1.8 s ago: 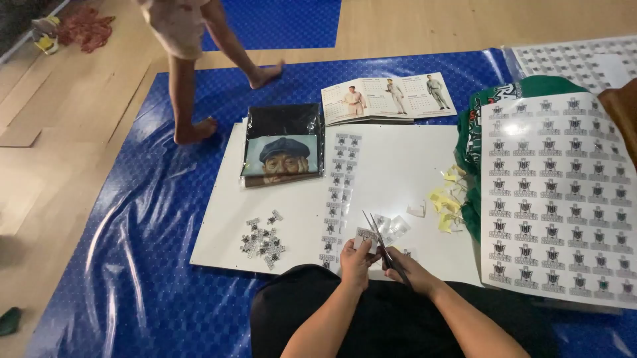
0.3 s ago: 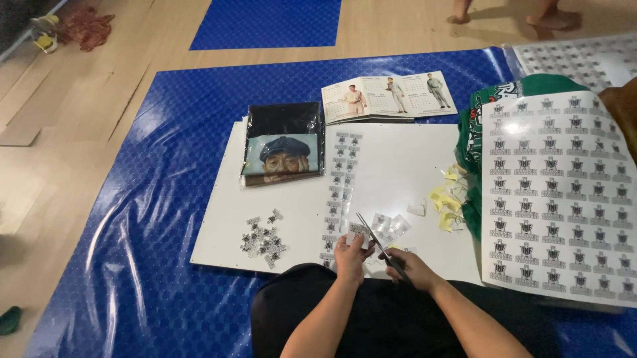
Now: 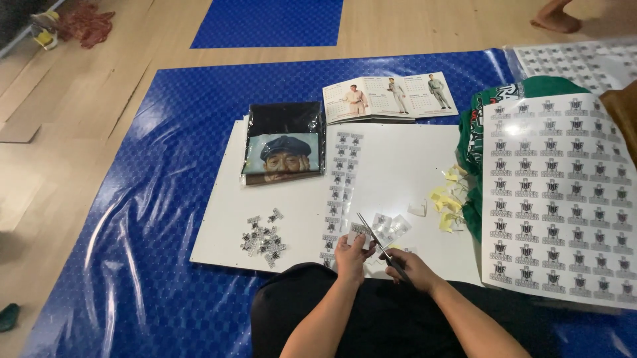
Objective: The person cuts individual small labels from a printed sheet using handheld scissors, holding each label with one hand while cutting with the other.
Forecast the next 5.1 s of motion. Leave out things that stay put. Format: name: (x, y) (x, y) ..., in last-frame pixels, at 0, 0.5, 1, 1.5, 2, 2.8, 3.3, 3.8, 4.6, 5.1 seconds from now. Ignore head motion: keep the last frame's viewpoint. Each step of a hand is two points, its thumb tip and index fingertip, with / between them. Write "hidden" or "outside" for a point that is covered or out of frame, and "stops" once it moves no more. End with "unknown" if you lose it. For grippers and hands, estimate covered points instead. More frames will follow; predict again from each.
small clear printed label: (359, 232) (360, 232) (361, 233) (363, 234) (365, 235) (367, 236) (369, 236) (370, 235) stops
left hand: (364, 234)/(357, 234) (364, 234)/(357, 235) (366, 234)/(360, 236) (368, 235)/(362, 236) (369, 237)/(366, 241) (373, 238)/(369, 242) (376, 239)/(370, 243) (377, 240)/(373, 244) (380, 240)/(377, 246) (380, 242)/(378, 248)

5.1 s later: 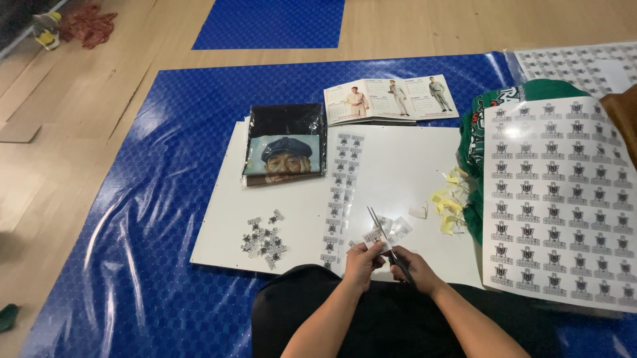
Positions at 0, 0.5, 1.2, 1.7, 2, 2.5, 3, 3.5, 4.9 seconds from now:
small clear printed label: (375, 239) (375, 239) (375, 239) (372, 237) (366, 233) (358, 229) (354, 236) stops
left hand: (381, 244)/(379, 249) (382, 244)/(379, 251) (384, 245)/(381, 251) (381, 243)/(377, 248) (370, 233)/(367, 237) (355, 229)/(359, 234) (360, 239)/(363, 239) stops
right hand: (386, 268)/(385, 256) (386, 268)/(385, 259) (386, 268)/(386, 259) (388, 265)/(386, 257) (388, 266)/(385, 259) (385, 268)/(381, 260) stops

